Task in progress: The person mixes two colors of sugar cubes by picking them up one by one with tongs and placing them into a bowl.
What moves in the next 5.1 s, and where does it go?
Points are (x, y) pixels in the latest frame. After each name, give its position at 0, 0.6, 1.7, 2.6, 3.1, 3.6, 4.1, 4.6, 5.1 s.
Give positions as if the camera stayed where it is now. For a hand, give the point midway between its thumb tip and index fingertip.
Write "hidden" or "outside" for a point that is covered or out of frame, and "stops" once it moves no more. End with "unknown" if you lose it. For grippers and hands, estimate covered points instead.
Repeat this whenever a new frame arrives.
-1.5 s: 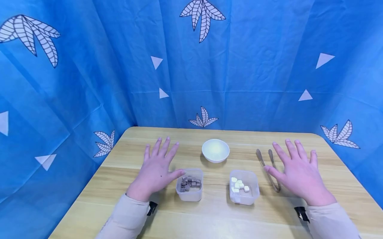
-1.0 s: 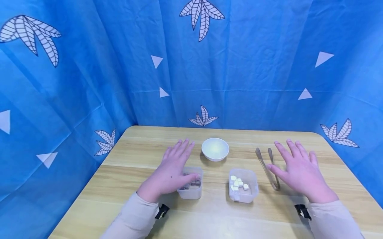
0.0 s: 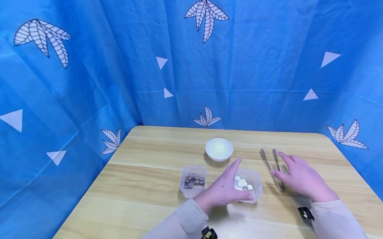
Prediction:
metal tongs: (273, 171) (272, 170) (272, 167) (271, 161) (272, 159) (265, 168) (260, 175) stops
right hand: (273, 161) (274, 170) (276, 170) (274, 162) (277, 162) (268, 170) (262, 176) stops

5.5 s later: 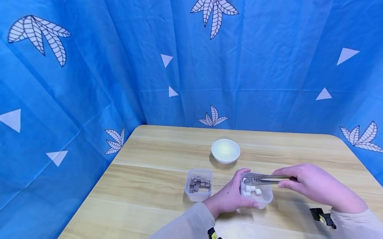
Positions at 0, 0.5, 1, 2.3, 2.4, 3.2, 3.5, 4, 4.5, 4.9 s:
metal tongs: (270, 179) (273, 172) (266, 158) (256, 155) (257, 155) (273, 173) (269, 179) stops
white sugar cube: (245, 180) (246, 173) (243, 156) (227, 158) stops
right hand: (273, 180) (277, 174) (270, 160) (258, 157) (260, 157) (276, 174) (272, 180) (268, 182) stops

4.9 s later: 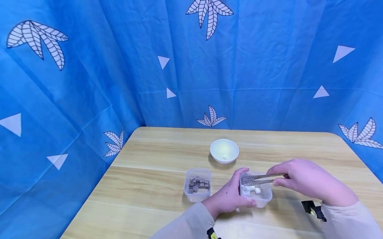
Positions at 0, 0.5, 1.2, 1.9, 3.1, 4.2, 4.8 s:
metal tongs: (266, 179) (264, 182) (269, 178) (268, 157) (262, 156) (274, 176) (265, 182)
white sugar cube: hidden hidden (244, 181) (241, 154) (221, 156) stops
right hand: (267, 181) (267, 184) (272, 180) (273, 160) (265, 158) (276, 180) (268, 185)

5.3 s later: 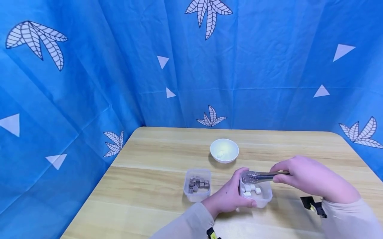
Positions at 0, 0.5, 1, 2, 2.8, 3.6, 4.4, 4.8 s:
metal tongs: (266, 177) (272, 170) (260, 159) (255, 154) (273, 169) (265, 182) (266, 179) (269, 174)
white sugar cube: (242, 177) (244, 172) (235, 158) (225, 156) stops
right hand: (269, 179) (278, 172) (265, 163) (259, 158) (278, 171) (269, 184) (270, 181) (274, 175)

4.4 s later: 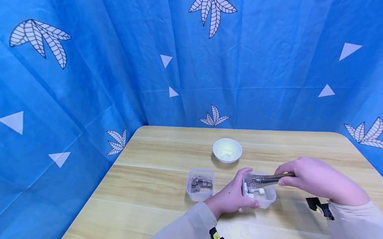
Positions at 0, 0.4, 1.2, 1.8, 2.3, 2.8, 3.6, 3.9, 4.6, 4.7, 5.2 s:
metal tongs: (269, 180) (273, 175) (258, 153) (255, 155) (269, 156) (278, 172) (271, 183) (269, 185) (276, 172) (276, 168) (265, 152)
white sugar cube: hidden (246, 176) (236, 150) (228, 151) (228, 151) (228, 151) (228, 151) hidden hidden hidden hidden
white sugar cube: hidden hidden hidden hidden hidden hidden hidden hidden (247, 172) (246, 166) (241, 145)
right hand: (274, 182) (278, 176) (262, 156) (260, 158) (275, 159) (283, 173) (277, 185) (275, 188) (282, 175) (282, 170) (270, 155)

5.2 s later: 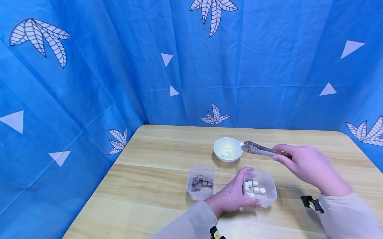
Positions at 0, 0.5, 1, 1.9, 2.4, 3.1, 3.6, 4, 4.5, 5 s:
metal tongs: (266, 151) (257, 154) (260, 155) (278, 175) (269, 188) (270, 184) (267, 189) (268, 184) (272, 178) (267, 161)
white sugar cube: (242, 145) (236, 148) (230, 155) (230, 155) hidden hidden hidden hidden hidden hidden
white sugar cube: hidden hidden hidden hidden hidden hidden hidden (248, 185) (247, 178) (242, 159)
right hand: (271, 155) (261, 158) (264, 157) (282, 174) (275, 189) (274, 185) (273, 190) (273, 186) (278, 181) (273, 164)

